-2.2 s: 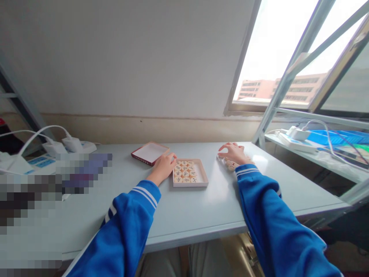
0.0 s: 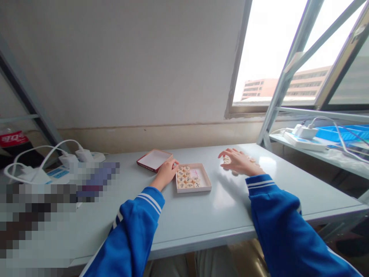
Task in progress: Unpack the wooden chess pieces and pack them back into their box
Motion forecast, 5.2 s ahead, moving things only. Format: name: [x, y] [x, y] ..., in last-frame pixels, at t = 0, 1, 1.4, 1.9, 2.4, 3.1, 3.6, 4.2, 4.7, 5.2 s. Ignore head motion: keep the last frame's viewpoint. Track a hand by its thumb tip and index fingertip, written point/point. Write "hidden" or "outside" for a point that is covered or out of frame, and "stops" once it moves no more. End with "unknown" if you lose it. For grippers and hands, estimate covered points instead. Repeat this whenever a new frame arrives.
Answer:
round wooden chess piece: [195, 180] [220, 169] hidden hidden hidden hidden hidden hidden hidden hidden
round wooden chess piece: [197, 185] [197, 185] [197, 185] [197, 185] [223, 159] hidden hidden hidden hidden hidden
round wooden chess piece: [186, 168] [186, 168] [186, 168] [186, 168] [186, 168] [192, 162] hidden hidden hidden hidden
round wooden chess piece: hidden hidden hidden hidden [187, 175] [187, 175] [187, 175] [220, 166] hidden hidden
round wooden chess piece: hidden hidden hidden hidden [188, 181] [188, 181] [188, 181] [188, 181] [187, 180] [220, 163]
right hand: [222, 165]/[219, 160] [221, 171]/[220, 169] [201, 183]/[196, 183] [201, 188]/[194, 185] [221, 159]/[223, 157] [193, 165]/[192, 162] [197, 173]/[191, 169] [219, 166]/[219, 166] [189, 184]/[185, 180] [221, 168]/[215, 163]

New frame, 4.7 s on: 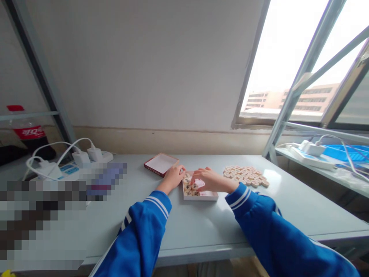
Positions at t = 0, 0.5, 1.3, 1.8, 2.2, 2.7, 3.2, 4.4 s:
round wooden chess piece: [194, 186] [227, 172] hidden hidden hidden hidden hidden hidden
round wooden chess piece: [196, 193] [196, 193] [195, 193] [216, 168] [219, 168] [219, 168] hidden hidden
round wooden chess piece: hidden hidden hidden [186, 176] [186, 176] [186, 176] [186, 176] [218, 172]
right hand: [196, 191]/[192, 186] [228, 178]/[221, 172] [200, 194]/[194, 191] [215, 170]/[217, 168] [225, 171]/[224, 168] [222, 168]/[219, 168] [211, 170]/[205, 166] [218, 172]/[217, 168]

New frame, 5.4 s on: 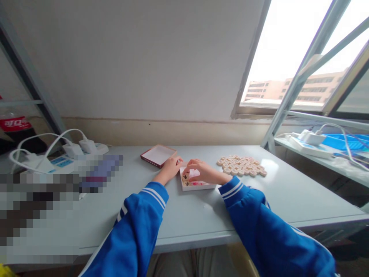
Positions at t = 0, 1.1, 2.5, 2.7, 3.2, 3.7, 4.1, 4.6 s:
round wooden chess piece: [187, 183] [187, 183] [182, 185] [180, 183] [207, 167] [217, 173] [219, 171] hidden
right hand: [190, 180]/[184, 174] [202, 172]/[197, 167] [187, 187]/[180, 183] [184, 187]/[179, 183] [204, 171]/[207, 167] [217, 172]/[217, 167] [216, 170]/[212, 166] [193, 173]/[192, 173]

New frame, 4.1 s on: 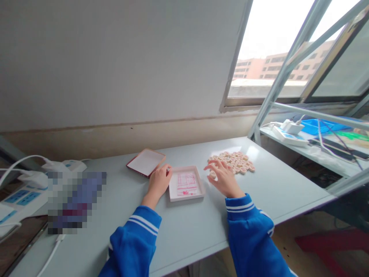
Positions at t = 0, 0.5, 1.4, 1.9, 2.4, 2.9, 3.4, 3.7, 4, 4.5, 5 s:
folded red-and-white plastic chessboard sheet: [187, 184] [185, 185] [225, 199] [185, 186] [184, 187] [186, 188] [187, 194] stops
round wooden chess piece: hidden hidden hidden hidden hidden hidden [212, 177] [190, 179] [181, 176] hidden hidden
left hand: [169, 170]/[172, 171] [169, 170]/[170, 171] [161, 169]/[163, 165] [173, 176]/[172, 167] [177, 182]/[178, 178] [177, 183]/[179, 181] [173, 182]/[176, 178] [177, 173]/[174, 161] [178, 171]/[180, 164] [185, 174]/[182, 167] [181, 176]/[181, 166]
right hand: [209, 175]/[204, 171] [187, 182]/[186, 181] [226, 192]/[224, 191] [189, 176]/[183, 170] [187, 180]/[181, 174] [192, 171]/[187, 168] [210, 177]/[209, 175] [190, 179]/[188, 177] [187, 175]/[182, 175] [208, 174]/[209, 171] [212, 169]/[212, 170]

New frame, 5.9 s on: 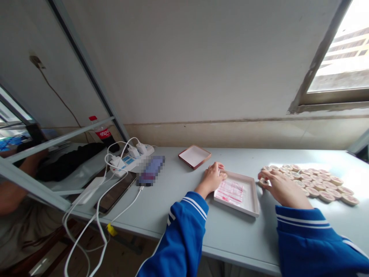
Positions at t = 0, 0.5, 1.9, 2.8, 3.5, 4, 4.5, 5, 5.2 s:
round wooden chess piece: [262, 182] [261, 180] [229, 171] hidden hidden hidden [231, 175] stops
round wooden chess piece: hidden hidden [269, 179] [238, 174] [239, 176] stops
round wooden chess piece: hidden hidden hidden [276, 176] [250, 176] stops
round wooden chess piece: hidden hidden hidden hidden hidden hidden [277, 178] [227, 180] [224, 177]
left hand: [225, 175]/[224, 169] [225, 174]/[225, 171] [230, 175]/[229, 168] [239, 179]/[231, 170] [244, 179]/[241, 174] [247, 179]/[241, 173] [229, 168]/[226, 168] [229, 168]/[227, 171] [228, 174]/[227, 167]
right hand: [263, 181]/[258, 179] [258, 180]/[257, 179] [268, 182]/[268, 177] [277, 179]/[276, 171] [248, 179]/[246, 175] [247, 177]/[248, 179] [277, 178]/[280, 178] [228, 184]/[227, 180] [239, 173]/[237, 169]

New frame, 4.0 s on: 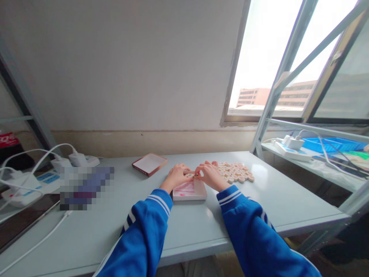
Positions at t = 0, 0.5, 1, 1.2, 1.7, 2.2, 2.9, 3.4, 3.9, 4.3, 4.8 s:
round wooden chess piece: hidden [215, 173] [180, 181] [178, 179] [176, 181] hidden hidden hidden hidden hidden hidden
round wooden chess piece: hidden [209, 167] [209, 167] [210, 168] [210, 169] [185, 178] [183, 182] hidden hidden hidden hidden
round wooden chess piece: hidden hidden hidden hidden hidden hidden [208, 169] [192, 180] stops
round wooden chess piece: hidden hidden hidden hidden hidden hidden hidden hidden [222, 180] [224, 179] [199, 181]
left hand: [195, 177]/[192, 173] [182, 170]/[180, 171] [181, 169]/[181, 173] [180, 175]/[180, 170] [181, 180]/[182, 172] [185, 172]/[186, 173] [186, 182]/[185, 172] [191, 177]/[187, 174] stops
right hand: [195, 175]/[197, 177] [215, 173]/[217, 172] [180, 185]/[180, 180] [189, 173]/[188, 170] [211, 167]/[210, 167] [187, 183]/[184, 178] [206, 167]/[208, 167] [193, 183]/[193, 180] [219, 176]/[218, 173] [223, 180]/[223, 180] [197, 182]/[197, 180]

